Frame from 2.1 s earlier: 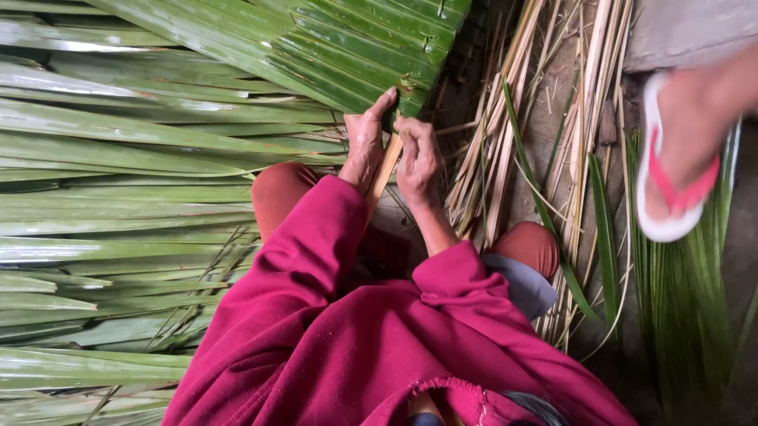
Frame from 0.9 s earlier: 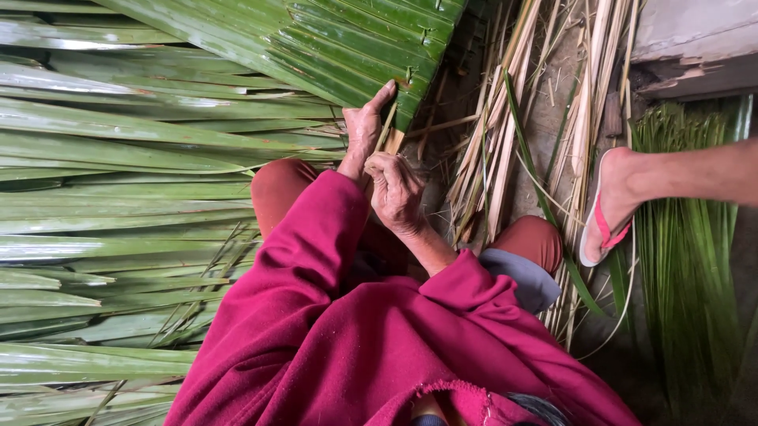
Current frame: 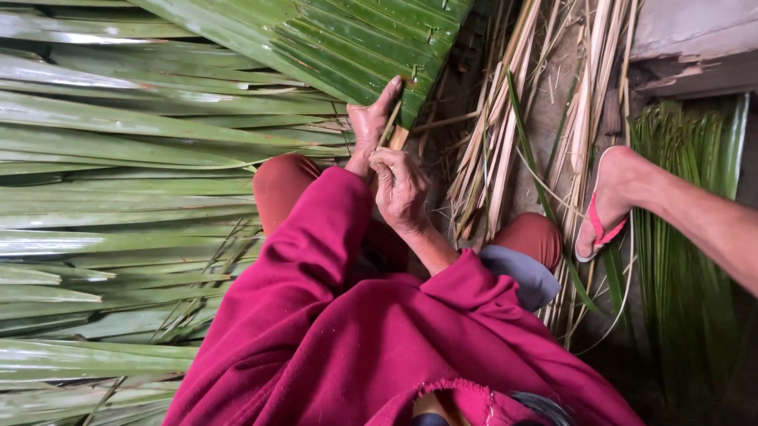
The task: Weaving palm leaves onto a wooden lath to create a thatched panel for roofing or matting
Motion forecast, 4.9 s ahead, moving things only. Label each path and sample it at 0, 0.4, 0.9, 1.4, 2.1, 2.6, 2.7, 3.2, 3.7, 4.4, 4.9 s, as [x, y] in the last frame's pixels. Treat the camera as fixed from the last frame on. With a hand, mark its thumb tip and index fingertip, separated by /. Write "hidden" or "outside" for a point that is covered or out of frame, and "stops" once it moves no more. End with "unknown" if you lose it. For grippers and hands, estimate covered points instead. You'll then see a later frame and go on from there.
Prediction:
palm thatch panel on wooden lath: [362, 45] [368, 50] [363, 51] [356, 46] [351, 35] [354, 60] stops
long green palm leaf: [544, 201] [544, 201] [544, 201] [544, 201] [534, 141] [543, 141] [539, 157] [486, 183] [446, 201] [446, 218] [447, 218]
long green palm leaf: [615, 275] [615, 275] [615, 275] [615, 275] [615, 275] [615, 275] [615, 275] [615, 275] [603, 216] [586, 204] [606, 219]
thin stitching strip: [390, 124] [389, 129] [372, 105] stops
left hand: [397, 87]/[395, 82] [399, 87]/[399, 99] [306, 88]/[324, 90] [285, 73]/[292, 72] [378, 139]/[380, 130] [450, 165]/[447, 153] [448, 167]/[446, 155] [459, 168]/[456, 159] [398, 152]/[404, 140] [396, 185]/[406, 171] [383, 172]/[397, 162]
right hand: [374, 159]/[375, 157] [361, 169]/[365, 167] [302, 249]/[300, 241] [320, 281]/[318, 285] [524, 163]/[546, 143] [550, 172]/[566, 158] [552, 184]/[563, 165] [511, 213]/[511, 186] [591, 195]/[604, 189] [579, 209]/[595, 206] [604, 221]/[621, 211]

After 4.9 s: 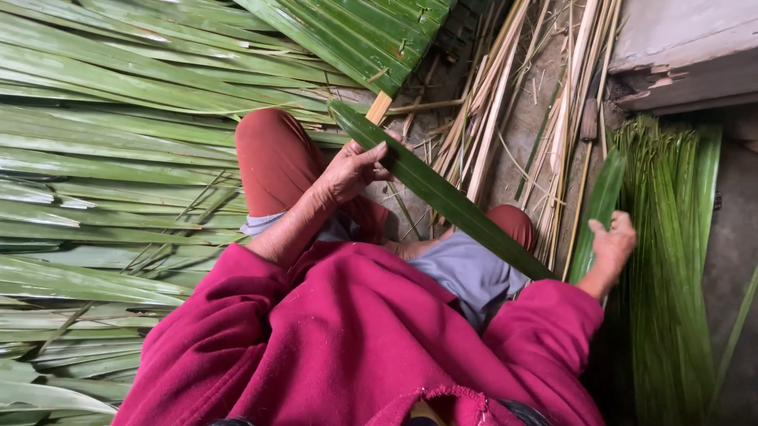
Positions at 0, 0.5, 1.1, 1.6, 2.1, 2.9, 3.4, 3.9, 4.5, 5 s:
palm thatch panel on wooden lath: [365, 28] [365, 28] [365, 28] [365, 28] [365, 28] [365, 28] [365, 28] [365, 28] [383, 34] [379, 28]
long green palm leaf: [444, 196] [438, 185] [431, 193] [415, 188] [407, 182] [403, 184] [392, 151] [396, 134] [408, 133] [388, 122]
long green palm leaf: [597, 215] [468, 170] [436, 181] [430, 177] [430, 166] [434, 175] [412, 144] [410, 126] [419, 123] [399, 107]
left hand: [383, 148]/[398, 140] [393, 128]/[401, 118] [323, 117]/[388, 106] [373, 139]/[380, 132] [367, 136]/[373, 130] [370, 130]/[373, 134] [327, 82]/[333, 93] [318, 67]/[311, 75] [320, 58]/[323, 68] [319, 48]/[316, 57]
right hand: [592, 225]/[609, 217] [453, 155]/[449, 122] [397, 161]/[401, 141] [406, 156]/[407, 135] [415, 141]/[410, 125] [406, 143]/[399, 128] [399, 143]/[402, 117] [376, 151]/[382, 162] [357, 163]/[367, 131] [404, 114]/[412, 97]

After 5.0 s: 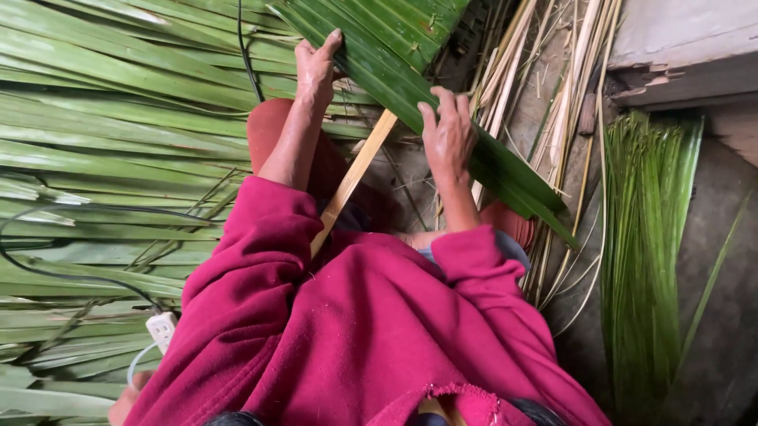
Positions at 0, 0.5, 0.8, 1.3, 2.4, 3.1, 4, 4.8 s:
long green palm leaf: [412, 114] [410, 110] [408, 112] [411, 113] [406, 104] [402, 104] [383, 87] [381, 90]
long green palm leaf: [424, 99] [420, 98] [417, 95] [423, 96] [412, 88] [403, 84] [389, 73] [385, 73]
left hand: [337, 32]/[333, 42] [350, 39]/[359, 54] [385, 70]/[382, 71] [390, 75]/[385, 71] [413, 87]/[405, 89] [400, 87]/[395, 89] [405, 90]/[371, 121] [371, 56]/[357, 64]
right hand: [424, 106]/[434, 90] [422, 101]/[411, 79] [419, 104]/[426, 87] [424, 104]/[440, 116] [416, 87]/[432, 105] [417, 90]/[423, 113] [414, 86]/[421, 90] [418, 92]/[424, 98]

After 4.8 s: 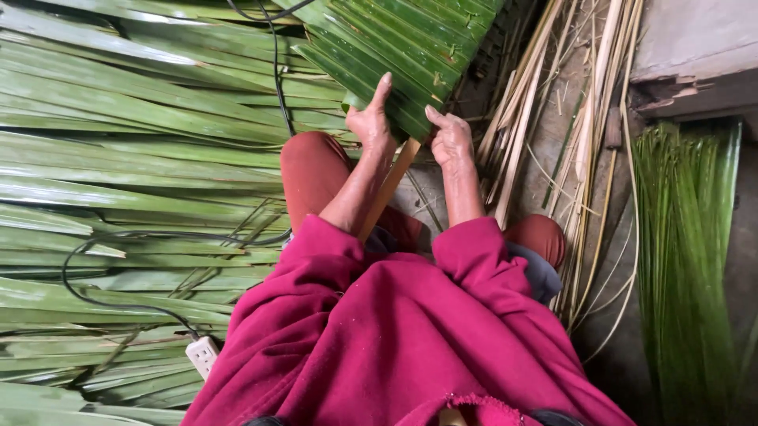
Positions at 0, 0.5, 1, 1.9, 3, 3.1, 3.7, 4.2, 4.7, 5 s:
palm thatch panel on wooden lath: [412, 45] [408, 50] [415, 45] [419, 41] [403, 53] [403, 52] [401, 54] [396, 52] [401, 48] [405, 45]
long green palm leaf: [397, 111] [391, 110] [379, 95] [359, 104] [369, 86] [371, 86] [373, 86] [369, 84] [367, 84] [369, 78]
long green palm leaf: [400, 95] [396, 93] [385, 78] [368, 88] [377, 73] [379, 71] [382, 72] [378, 70] [376, 71] [380, 66]
left hand: [387, 80]/[374, 88] [374, 73]/[372, 75] [369, 55]/[354, 54] [342, 72]/[345, 79] [342, 51]/[356, 75] [342, 45]/[353, 61] [352, 38]/[356, 63] [350, 38]/[351, 54] [417, 81]/[413, 86] [422, 75]/[418, 87]
right hand: [432, 111]/[438, 117] [432, 109]/[438, 113] [433, 106]/[448, 111] [443, 114]/[442, 110] [447, 102]/[451, 98] [446, 103]/[451, 100] [439, 89]/[442, 89] [430, 88]/[447, 87] [437, 88]/[438, 82] [437, 101]/[437, 89]

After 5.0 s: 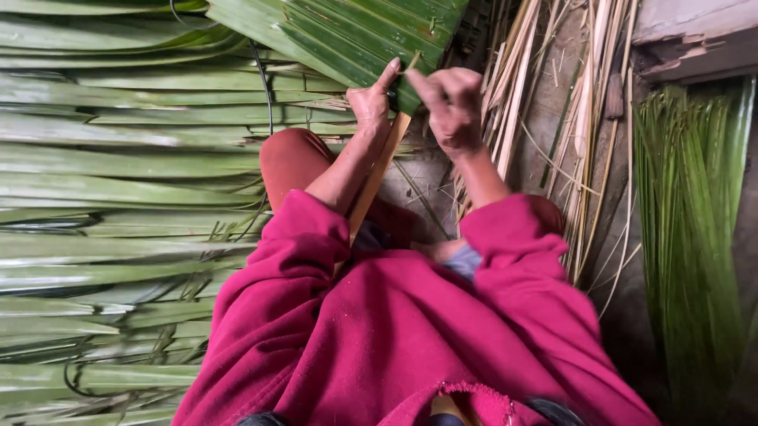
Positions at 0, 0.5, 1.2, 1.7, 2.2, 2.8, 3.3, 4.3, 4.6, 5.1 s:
palm thatch panel on wooden lath: [374, 35] [374, 30] [370, 32] [374, 34] [375, 37] [374, 37] [375, 37] [375, 25] [375, 21] [381, 17]
long green palm leaf: [343, 73] [343, 72] [341, 74] [343, 76] [343, 75] [344, 74] [344, 74] [347, 60] stops
long green palm leaf: [353, 60] [351, 57] [350, 59] [351, 61] [351, 61] [352, 60] [352, 60] [355, 47] stops
thin stitching strip: [413, 63] [425, 59] [428, 46] [431, 54] [425, 62] [416, 64] [415, 63] [420, 52] [420, 51] [429, 46]
left hand: [395, 65]/[394, 77] [398, 64]/[396, 72] [396, 65]/[393, 75] [398, 65]/[396, 77] [399, 66]/[397, 86] [398, 67]/[396, 72] [397, 68]/[396, 75] [403, 50]/[402, 55] [405, 54]/[403, 60] [409, 51]/[406, 60]
right hand: [409, 88]/[407, 76] [427, 53]/[415, 54] [441, 37]/[436, 15] [439, 52]/[442, 48] [427, 58]/[434, 60] [427, 67]/[427, 65] [423, 66]/[426, 67] [429, 59]/[427, 44] [435, 55]/[431, 49] [459, 78]/[466, 61]

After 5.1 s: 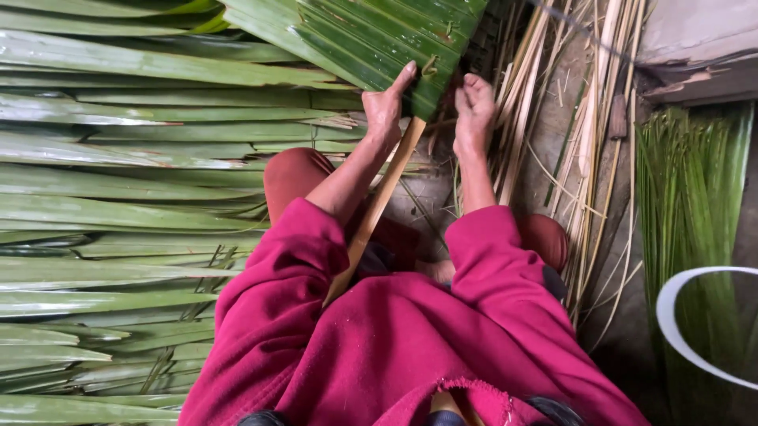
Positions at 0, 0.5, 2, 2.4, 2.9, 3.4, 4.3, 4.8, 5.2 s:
palm thatch panel on wooden lath: [385, 38] [388, 31] [388, 22] [394, 20] [394, 18] [392, 19] [391, 30] [397, 37] [392, 40]
thin stitching strip: [430, 66] [430, 66] [433, 56] [436, 51] [436, 49] [437, 50] [433, 62] [438, 73] [432, 73]
left hand: [412, 69]/[409, 77] [412, 70]/[410, 73] [408, 63]/[408, 62] [414, 60]/[412, 63] [413, 58]/[408, 64] [411, 59]/[408, 61] [411, 71]/[404, 69] [411, 77]/[404, 75] [403, 86]/[400, 121]
right hand: [459, 94]/[466, 78] [441, 86]/[445, 72] [429, 112]/[432, 99] [457, 91]/[452, 100] [432, 89]/[436, 64] [426, 89]/[434, 68] [440, 114]/[441, 86] [423, 95]/[428, 94] [420, 102]/[421, 97]

